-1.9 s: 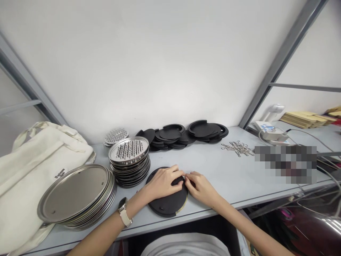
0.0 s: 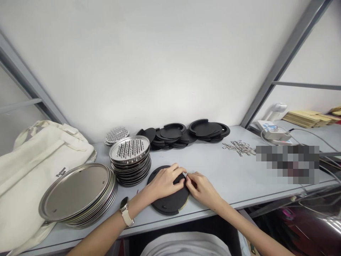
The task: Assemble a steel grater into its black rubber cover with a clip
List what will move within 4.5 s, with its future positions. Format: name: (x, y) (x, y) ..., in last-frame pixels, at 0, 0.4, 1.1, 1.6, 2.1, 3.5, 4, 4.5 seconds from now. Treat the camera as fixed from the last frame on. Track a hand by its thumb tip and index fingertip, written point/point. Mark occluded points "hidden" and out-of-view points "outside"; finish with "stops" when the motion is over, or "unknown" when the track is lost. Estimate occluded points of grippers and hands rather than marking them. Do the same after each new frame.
right hand: (187, 178)/(191, 188) (188, 178)/(192, 188) (188, 176)/(189, 182) (188, 175)/(190, 182) (187, 174)/(184, 172) (187, 182)/(186, 177) stops

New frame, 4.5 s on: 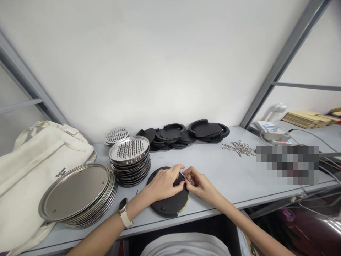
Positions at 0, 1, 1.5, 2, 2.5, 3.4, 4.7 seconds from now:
small metal clip: (184, 176) (185, 176) (188, 175) (188, 171) (190, 167) (185, 169) (181, 174)
left hand: (182, 182)/(185, 170) (181, 182)/(185, 170) (182, 182)/(185, 170) (182, 182)/(185, 170) (181, 179)/(177, 178) stops
right hand: (186, 182)/(185, 177) (186, 182)/(185, 176) (186, 176)/(187, 176) (187, 174)/(186, 169) (193, 167)/(190, 173) (188, 171)/(186, 178) (183, 172)/(186, 184)

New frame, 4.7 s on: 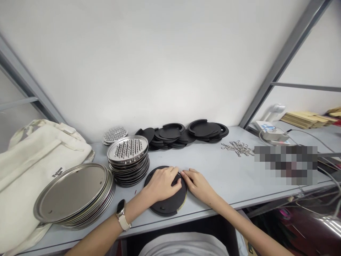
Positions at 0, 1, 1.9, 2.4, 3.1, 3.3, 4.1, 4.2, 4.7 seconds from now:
left hand: (179, 179)/(176, 178) (180, 179)/(182, 176) (181, 179)/(183, 175) (181, 178)/(182, 174) (181, 178)/(182, 174) (181, 178)/(183, 174) (181, 178)/(181, 176) stops

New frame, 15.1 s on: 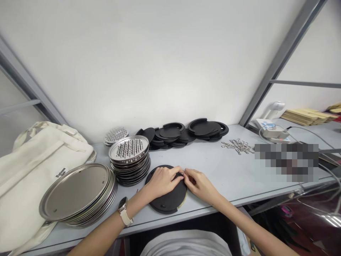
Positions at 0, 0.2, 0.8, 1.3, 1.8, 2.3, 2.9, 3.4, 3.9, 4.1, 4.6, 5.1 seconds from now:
right hand: (186, 176)/(189, 183) (186, 177)/(190, 183) (185, 174)/(189, 182) (184, 173)/(185, 180) (184, 175)/(183, 180) (184, 174)/(185, 181) (184, 174)/(186, 181) stops

